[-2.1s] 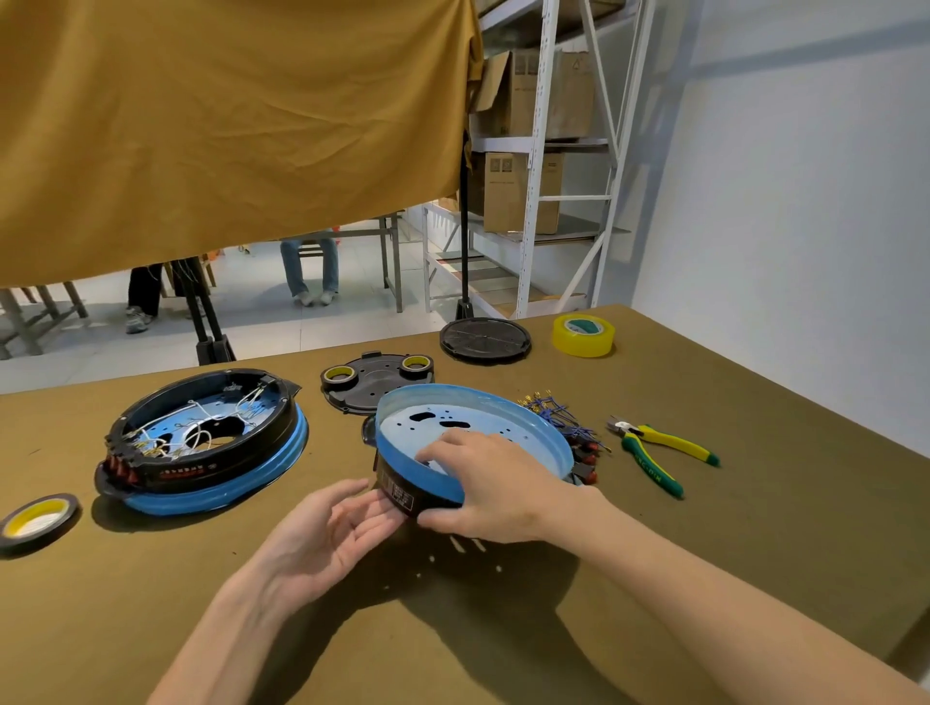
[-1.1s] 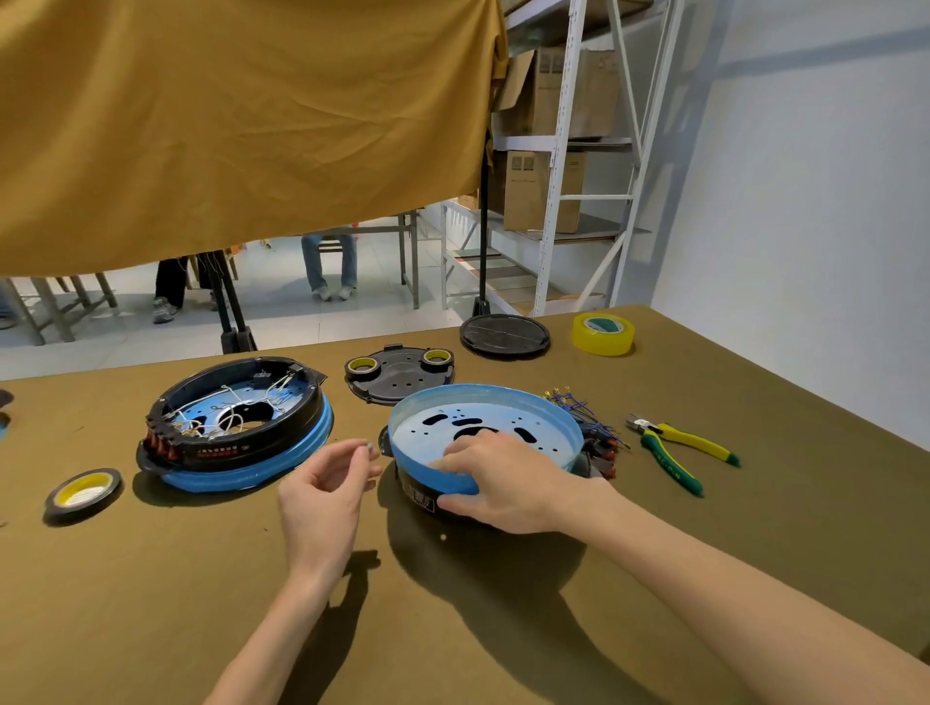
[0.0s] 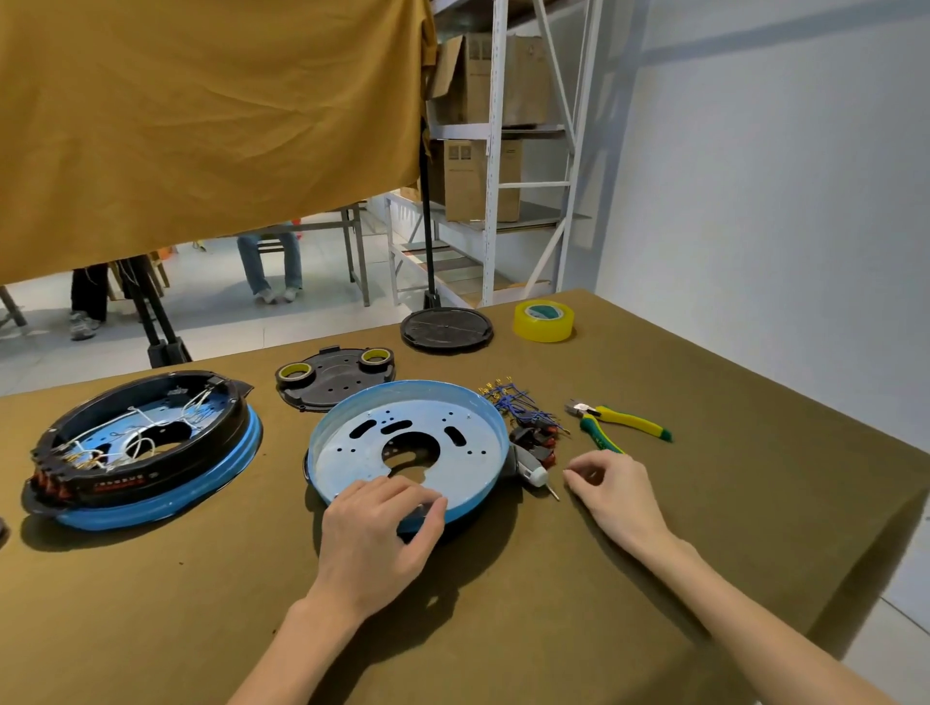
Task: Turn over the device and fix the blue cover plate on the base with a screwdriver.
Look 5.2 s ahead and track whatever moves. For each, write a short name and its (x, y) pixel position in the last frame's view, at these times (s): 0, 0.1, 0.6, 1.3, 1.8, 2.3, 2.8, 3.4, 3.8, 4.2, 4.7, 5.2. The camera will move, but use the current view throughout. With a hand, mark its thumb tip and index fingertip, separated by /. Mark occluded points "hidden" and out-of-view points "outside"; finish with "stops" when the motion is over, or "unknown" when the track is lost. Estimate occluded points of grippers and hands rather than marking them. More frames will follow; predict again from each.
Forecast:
round black device base with blue cover plate: (408, 454) (408, 453) (407, 453) (394, 462) (396, 467) (394, 466) (387, 457) (381, 422) (416, 375) (446, 373) (426, 410) (407, 446)
gray and white screwdriver: (526, 464) (526, 464) (524, 465) (543, 367) (499, 378) (497, 383) (533, 364) (464, 420) (517, 401) (542, 406) (470, 445) (479, 427)
left hand: (445, 501)/(444, 505) (444, 502)/(444, 504) (449, 525)/(446, 507) (496, 494)/(469, 501) (466, 468)/(485, 450) (473, 476)/(484, 456) (451, 520)/(464, 499) (367, 471)/(355, 451) (423, 427)/(420, 394) (463, 424)/(452, 376) (385, 434)/(394, 444) (357, 461)/(339, 483)
right hand: (565, 474)/(562, 471) (560, 468)/(557, 463) (512, 479)/(517, 445) (562, 315)/(557, 351) (488, 319)/(485, 337) (484, 322)/(481, 337) (499, 288)/(499, 312) (425, 438)/(436, 429) (454, 363)/(464, 346) (491, 350)/(496, 343) (409, 433)/(412, 411) (412, 382)/(419, 395)

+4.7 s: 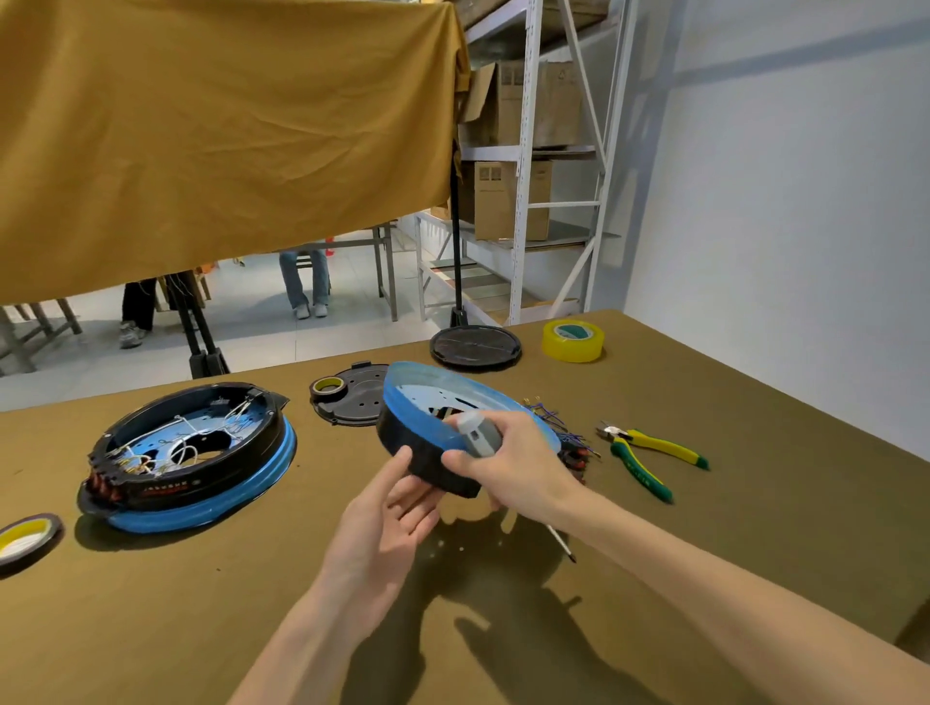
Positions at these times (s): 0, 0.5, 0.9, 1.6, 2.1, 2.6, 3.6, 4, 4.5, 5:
round black device base with blue cover plate: (458, 429) (437, 463) (481, 553) (509, 562) stops
gray and white screwdriver: (501, 465) (510, 448) (473, 408) (436, 407) (432, 410) (432, 410) (447, 398) (454, 404) (454, 403) (415, 412)
left hand: (418, 452)/(426, 461) (390, 477)/(370, 498) (387, 484)/(389, 537) (417, 480)/(426, 529) stops
right hand: (442, 451)/(445, 430) (446, 401)/(452, 414) (440, 323)/(435, 359) (425, 326)/(421, 369) (420, 332)/(417, 375) (423, 335)/(419, 380) (441, 331)/(434, 395) (460, 331)/(446, 380) (460, 332)/(445, 381) (409, 330)/(397, 382)

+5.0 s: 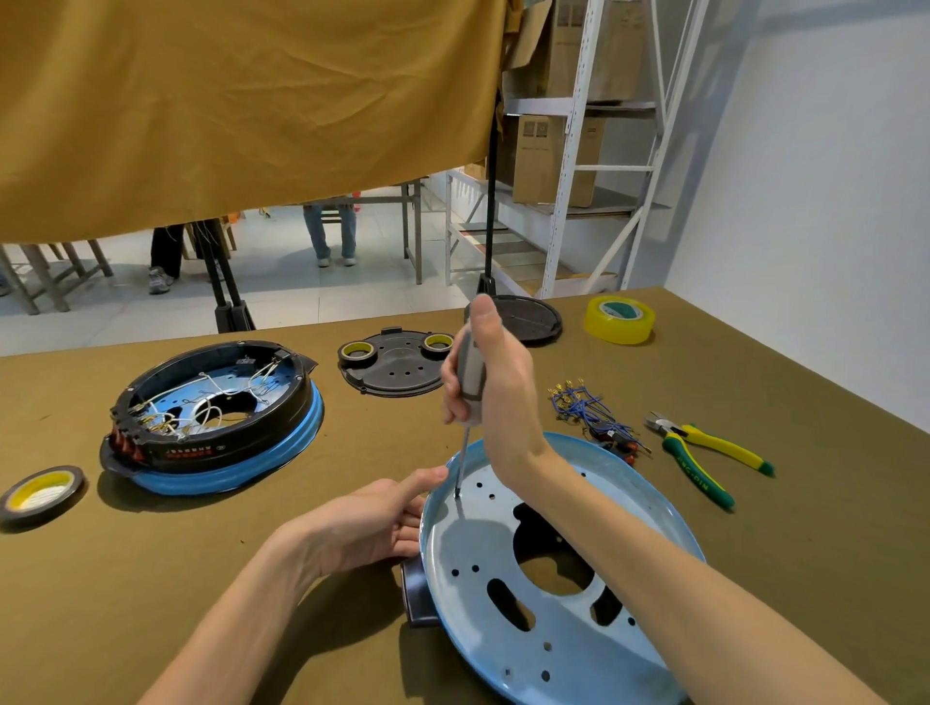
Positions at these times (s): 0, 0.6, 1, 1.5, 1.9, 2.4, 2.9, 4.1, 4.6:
round black device base with blue cover plate: (557, 568) (569, 584) stops
gray and white screwdriver: (469, 400) (472, 411) (470, 430) (468, 435) (469, 434) (466, 433) (474, 427) (472, 426) (454, 429)
left hand: (457, 473)/(467, 521) (457, 492)/(450, 555) stops
right hand: (471, 304)/(448, 363) (482, 304)/(480, 343) (441, 365)/(459, 376) (442, 414)/(440, 378) (465, 421)/(457, 402) (459, 440)/(433, 395) (427, 411)/(449, 373) (417, 385)/(463, 364) (433, 411)/(431, 378)

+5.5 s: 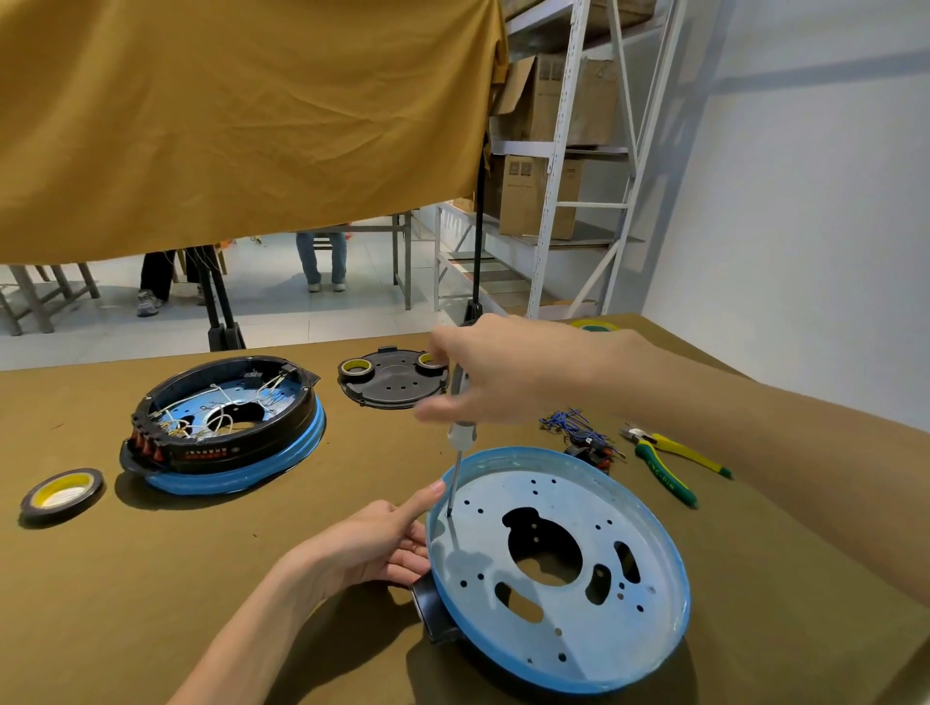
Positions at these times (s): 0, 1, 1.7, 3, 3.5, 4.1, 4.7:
right hand: (423, 405)/(446, 369) (436, 425)/(426, 370) (457, 419)/(424, 383) (413, 417)/(438, 371) (430, 416)/(434, 388) (414, 404)/(455, 387) (463, 423)/(426, 398)

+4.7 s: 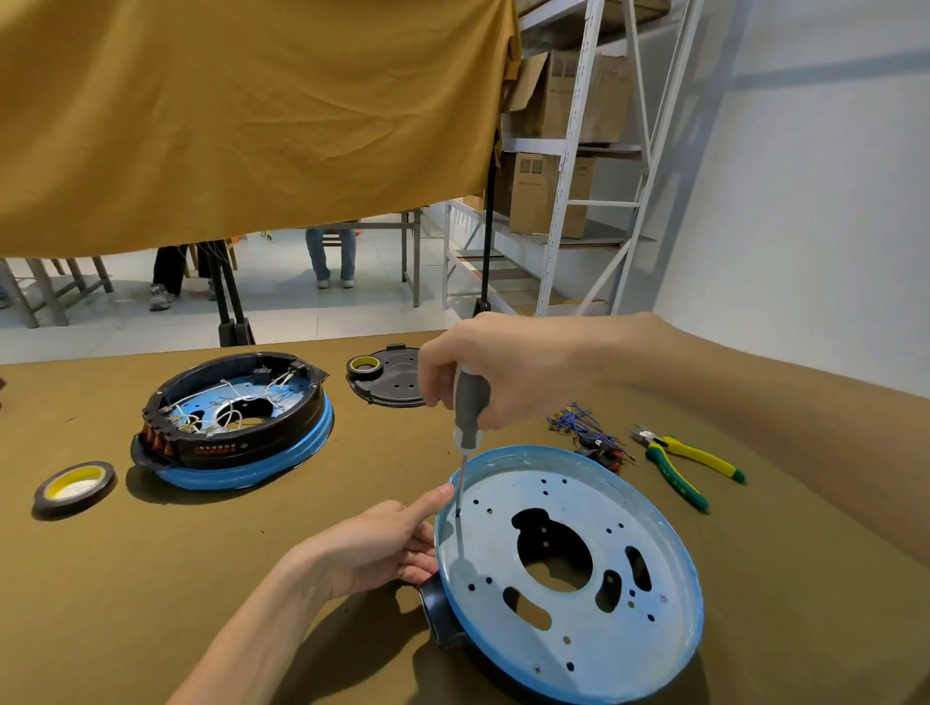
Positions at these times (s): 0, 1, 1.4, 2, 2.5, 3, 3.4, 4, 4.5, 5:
round black device base with blue cover plate: (564, 574) (565, 556) (560, 553) (560, 555) (560, 557) (560, 557) (561, 556) (563, 554) (565, 553) (548, 549)
gray and white screwdriver: (466, 426) (488, 386) (498, 384) (502, 389) (507, 387) (507, 384) (519, 386) (488, 377) (474, 375) (490, 393)
left hand: (460, 490)/(460, 547) (451, 522)/(464, 532) (457, 522)/(465, 529) (457, 516)/(477, 524) (451, 510)/(478, 509) (451, 508)/(471, 498) (448, 490)/(469, 486) (448, 502)/(466, 495) (449, 506)/(468, 496) (436, 463)/(462, 503)
right hand: (473, 425)/(436, 398) (465, 371)/(467, 340) (478, 365)/(478, 330) (483, 367)/(507, 354) (484, 365)/(514, 350) (494, 358)/(519, 350) (497, 349)/(558, 346) (461, 357)/(499, 326) (447, 367)/(464, 324) (457, 374)/(497, 353)

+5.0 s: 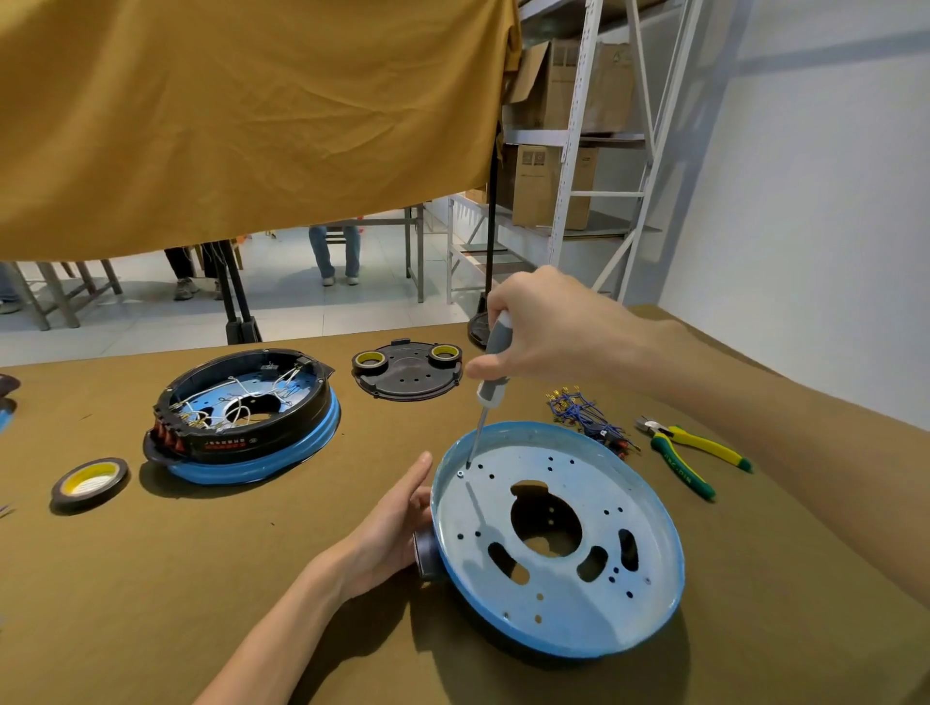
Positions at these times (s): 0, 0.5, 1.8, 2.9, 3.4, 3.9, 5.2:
round black device base with blue cover plate: (554, 538) (508, 522) (518, 520) stops
gray and white screwdriver: (493, 384) (557, 380) (492, 406) stops
left hand: (441, 454)/(467, 494) (423, 462)/(430, 488) (421, 456)/(433, 521) (427, 461)/(436, 517) (426, 461)/(441, 513) (424, 459)/(436, 515) (423, 458)/(426, 514)
right hand: (460, 366)/(500, 344) (552, 376)/(582, 372) (410, 477)/(421, 479) (416, 473)/(428, 480) (422, 475)/(423, 468) (412, 484)/(429, 471) (417, 479)/(424, 481)

